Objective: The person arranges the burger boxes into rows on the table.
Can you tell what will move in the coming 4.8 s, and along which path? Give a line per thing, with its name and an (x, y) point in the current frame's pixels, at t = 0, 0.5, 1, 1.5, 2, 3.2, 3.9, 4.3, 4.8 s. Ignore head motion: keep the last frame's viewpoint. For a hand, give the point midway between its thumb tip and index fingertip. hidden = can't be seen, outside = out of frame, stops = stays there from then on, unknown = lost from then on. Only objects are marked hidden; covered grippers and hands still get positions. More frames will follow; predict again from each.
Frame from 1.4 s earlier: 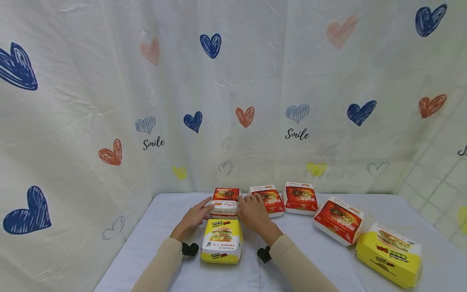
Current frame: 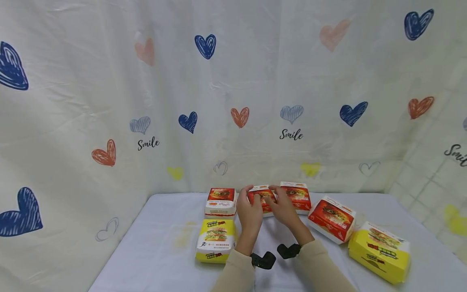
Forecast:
left hand: (261, 189) (260, 197) (264, 203) (267, 205) (267, 206) (263, 204) stops
right hand: (274, 193) (276, 200) (279, 203) (281, 207) (284, 205) (283, 206) (281, 207) (282, 202) (283, 202)

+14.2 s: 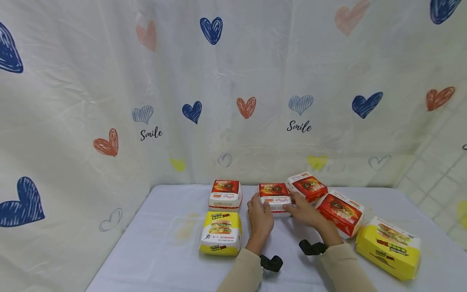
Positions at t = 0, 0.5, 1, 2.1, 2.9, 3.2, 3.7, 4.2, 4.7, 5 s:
red and white burger box: (340, 213) (340, 213) (340, 213) (340, 213) (336, 215) (335, 216) (329, 222) (316, 229) (302, 236) (300, 237)
left hand: (269, 197) (269, 197) (268, 197) (299, 200) (328, 216) (328, 216) (321, 221) (311, 235) (297, 240) (295, 238)
right hand: (292, 200) (291, 200) (291, 200) (334, 183) (353, 203) (351, 205) (339, 210) (325, 218) (310, 224) (307, 224)

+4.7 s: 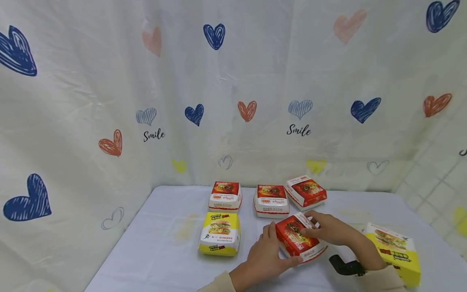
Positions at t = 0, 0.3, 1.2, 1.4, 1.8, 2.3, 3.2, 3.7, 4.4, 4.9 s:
red and white burger box: (301, 238) (298, 238) (295, 239) (295, 239) (294, 239) (290, 238) (288, 239) stops
left hand: (296, 242) (293, 240) (289, 237) (290, 237) (291, 238) (287, 237) (279, 231) (277, 229) (282, 231) (285, 236)

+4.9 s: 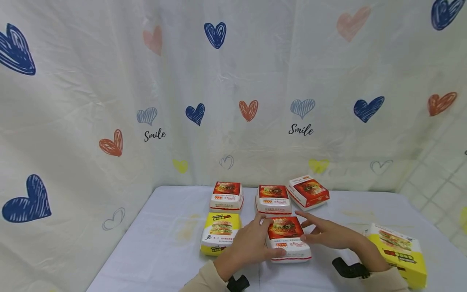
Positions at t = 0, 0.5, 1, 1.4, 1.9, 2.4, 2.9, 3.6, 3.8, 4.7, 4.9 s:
red and white burger box: (287, 238) (284, 240) (281, 239) (278, 239) (277, 239) (277, 239) (277, 238) (276, 239) stops
left hand: (287, 237) (283, 238) (280, 237) (278, 237) (275, 236) (276, 236) (276, 237) (277, 234) (277, 229) (304, 176) (312, 178)
right hand: (305, 227) (303, 231) (301, 236) (299, 235) (297, 235) (297, 235) (297, 235) (299, 235) (302, 230) (326, 195) (332, 185)

